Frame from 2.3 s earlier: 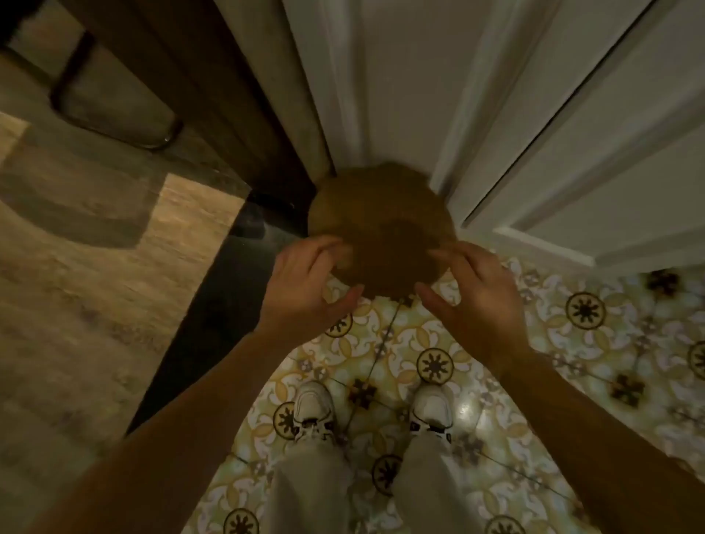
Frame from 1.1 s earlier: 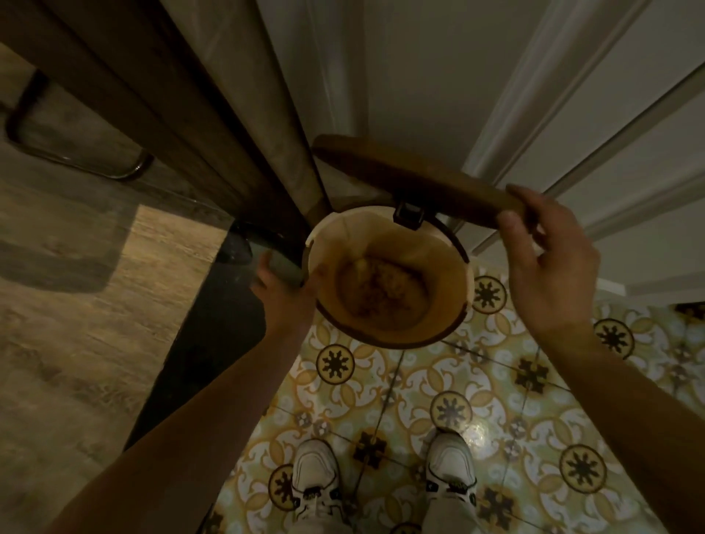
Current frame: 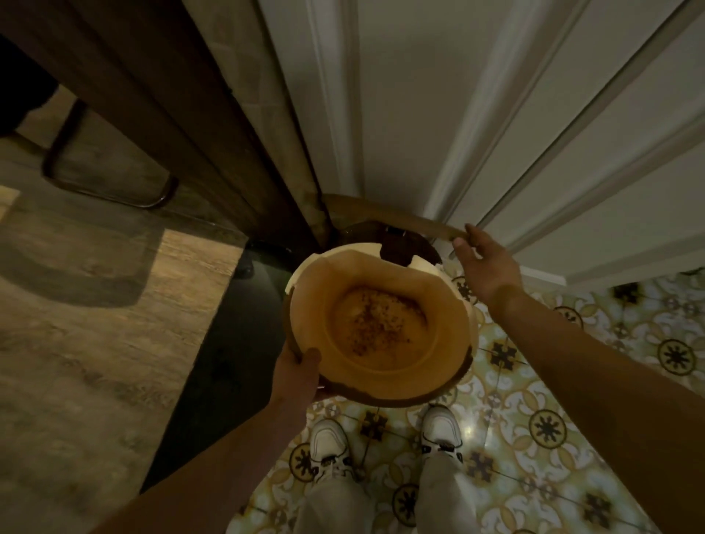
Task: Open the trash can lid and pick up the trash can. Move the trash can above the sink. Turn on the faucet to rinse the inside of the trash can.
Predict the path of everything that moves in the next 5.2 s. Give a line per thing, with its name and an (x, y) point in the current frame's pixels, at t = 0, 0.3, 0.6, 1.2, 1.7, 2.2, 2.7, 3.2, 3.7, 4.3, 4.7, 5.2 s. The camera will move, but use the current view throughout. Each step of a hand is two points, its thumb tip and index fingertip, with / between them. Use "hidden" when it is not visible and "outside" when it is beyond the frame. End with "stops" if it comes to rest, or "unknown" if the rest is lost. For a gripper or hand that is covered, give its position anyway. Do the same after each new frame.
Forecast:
brown trash can lid: (394, 217) (382, 272) (382, 272) (382, 272) hidden hidden hidden hidden hidden hidden hidden hidden
beige bucket labeled TRASH: (380, 325) (371, 392) (443, 427) hidden hidden hidden hidden hidden hidden hidden hidden hidden
left hand: (315, 352)/(305, 328) (284, 416)/(278, 387) (275, 440)/(266, 392) unknown
right hand: (458, 238)/(466, 226) (465, 328)/(468, 305) (704, 513)/outside unknown

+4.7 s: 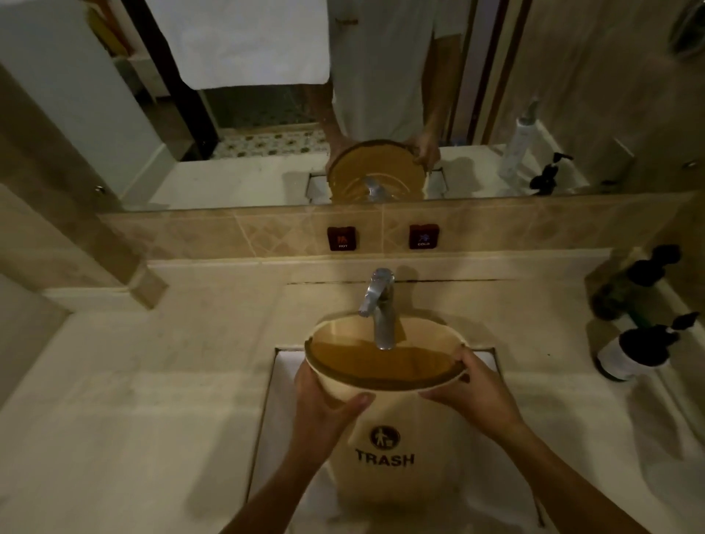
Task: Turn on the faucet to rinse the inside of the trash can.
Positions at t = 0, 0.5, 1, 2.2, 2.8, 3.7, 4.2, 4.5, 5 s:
left hand: (373, 396)/(335, 350) (372, 290)/(358, 294) (383, 285)/(378, 288) (389, 382)/(364, 372) (391, 381)/(364, 373) (390, 380)/(363, 372) (391, 377)/(365, 372) (390, 379)/(364, 372) (390, 383)/(363, 373)
right hand: (419, 390)/(439, 358) (395, 384)/(406, 360) (380, 380)/(403, 371) (389, 374)/(410, 375) stops

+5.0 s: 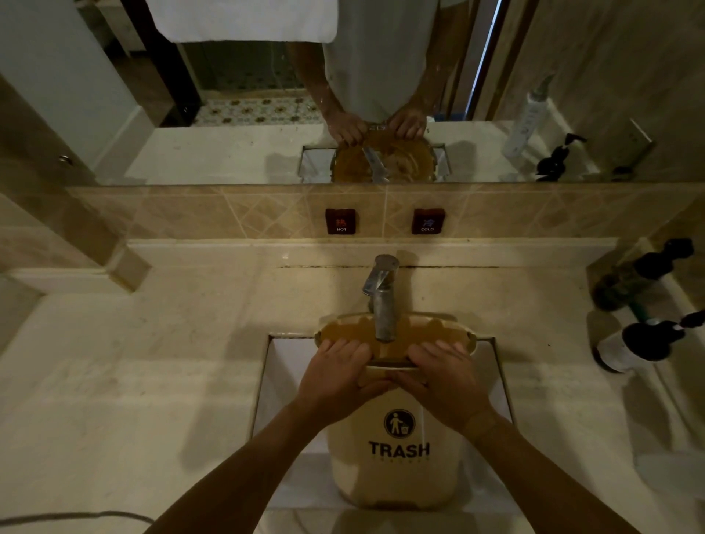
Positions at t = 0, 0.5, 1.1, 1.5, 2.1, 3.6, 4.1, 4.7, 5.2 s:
left hand: (394, 378)/(365, 366) (394, 378)/(366, 366) (393, 376)/(367, 365) (395, 376)/(366, 366) (394, 375)/(366, 366) (393, 376)/(365, 365) (394, 375)/(366, 365) (395, 374)/(368, 366) (370, 291)/(374, 320)

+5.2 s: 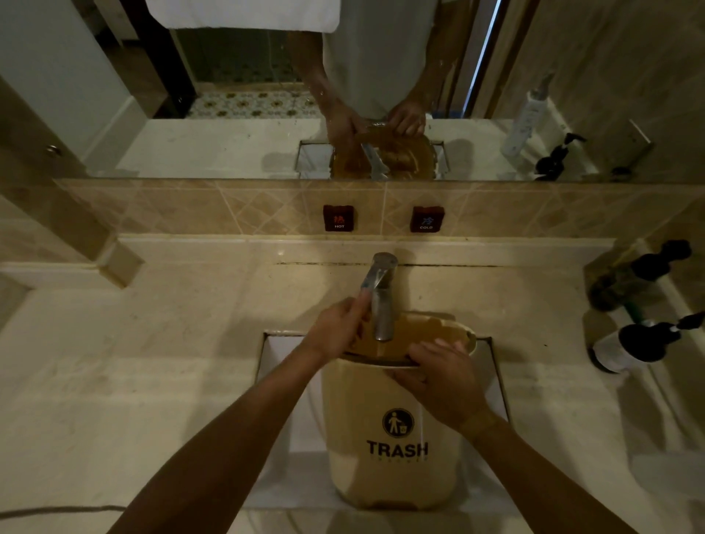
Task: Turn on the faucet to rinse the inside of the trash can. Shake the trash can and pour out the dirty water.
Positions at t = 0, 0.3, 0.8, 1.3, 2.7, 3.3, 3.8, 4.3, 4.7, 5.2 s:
beige bucket labeled TRASH: (394, 411) (394, 411) (394, 414) (362, 417) (282, 471) outside (447, 508) (451, 412) (431, 425) (401, 448)
left hand: (368, 290)/(371, 319) (375, 273)/(378, 286) (364, 290)/(356, 311) (290, 342)/(293, 339) (159, 410)/(198, 401) (287, 370)/(273, 317) (283, 399)/(303, 365) (271, 374)/(288, 325) (266, 363)/(239, 273) (179, 348)/(224, 332)
right hand: (391, 366)/(415, 372) (390, 367)/(414, 373) (375, 382)/(402, 371) (363, 374)/(384, 372) (202, 480)/(316, 451) (397, 520)/(471, 457) outside/(549, 420) outside/(592, 260) (585, 346)/(571, 322) (635, 315)/(514, 273)

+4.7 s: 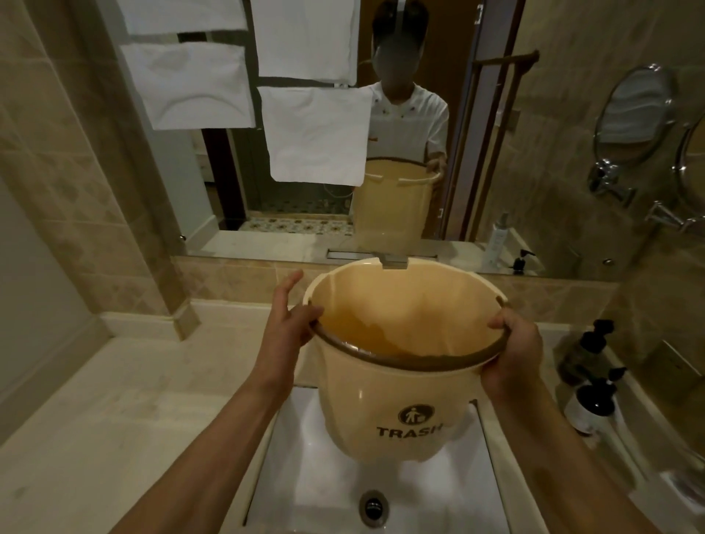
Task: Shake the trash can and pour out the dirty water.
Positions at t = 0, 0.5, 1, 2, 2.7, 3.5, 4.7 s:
beige bucket labeled TRASH: (402, 361) (386, 373) (379, 399) (388, 404) (361, 400) (383, 400) (390, 396)
left hand: (324, 308)/(313, 275) (288, 296)/(302, 301) (273, 320)/(292, 327) (297, 319)/(310, 333) (271, 327)/(283, 338) (297, 329)/(305, 338) (306, 316)/(309, 327)
right hand: (481, 323)/(476, 314) (482, 289)/(452, 297) (475, 317)/(453, 316) (476, 333)/(463, 338) (440, 325)/(432, 331) (458, 313)/(450, 321) (466, 310)/(457, 318)

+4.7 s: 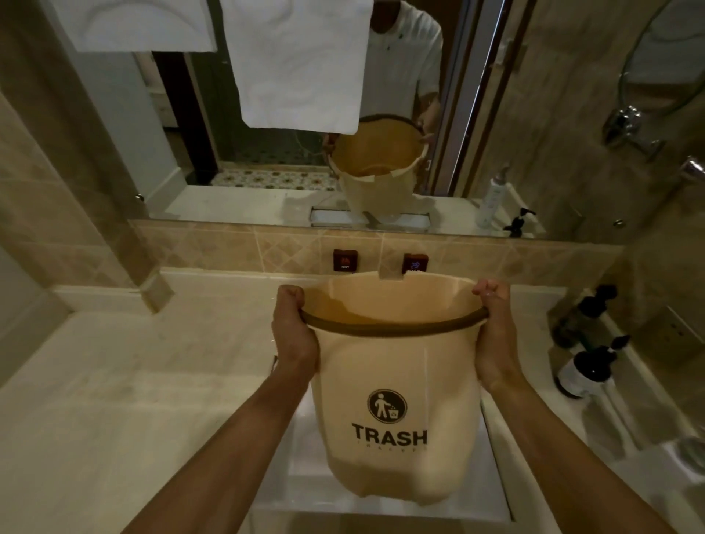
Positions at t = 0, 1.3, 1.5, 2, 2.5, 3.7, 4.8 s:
beige bucket labeled TRASH: (395, 385) (380, 391) (389, 394) (378, 395) (364, 386) (379, 364) (304, 399)
left hand: (296, 296)/(300, 309) (282, 298)/(290, 311) (288, 303)/(300, 316) (286, 309)/(294, 321) (272, 300)/(279, 311) (300, 292)/(306, 303) (219, 363)/(237, 367)
right hand: (483, 288)/(471, 297) (476, 304)/(458, 295) (483, 312)/(463, 296) (474, 317)/(453, 304) (460, 307)/(442, 294) (486, 325)/(466, 317) (372, 346)/(388, 385)

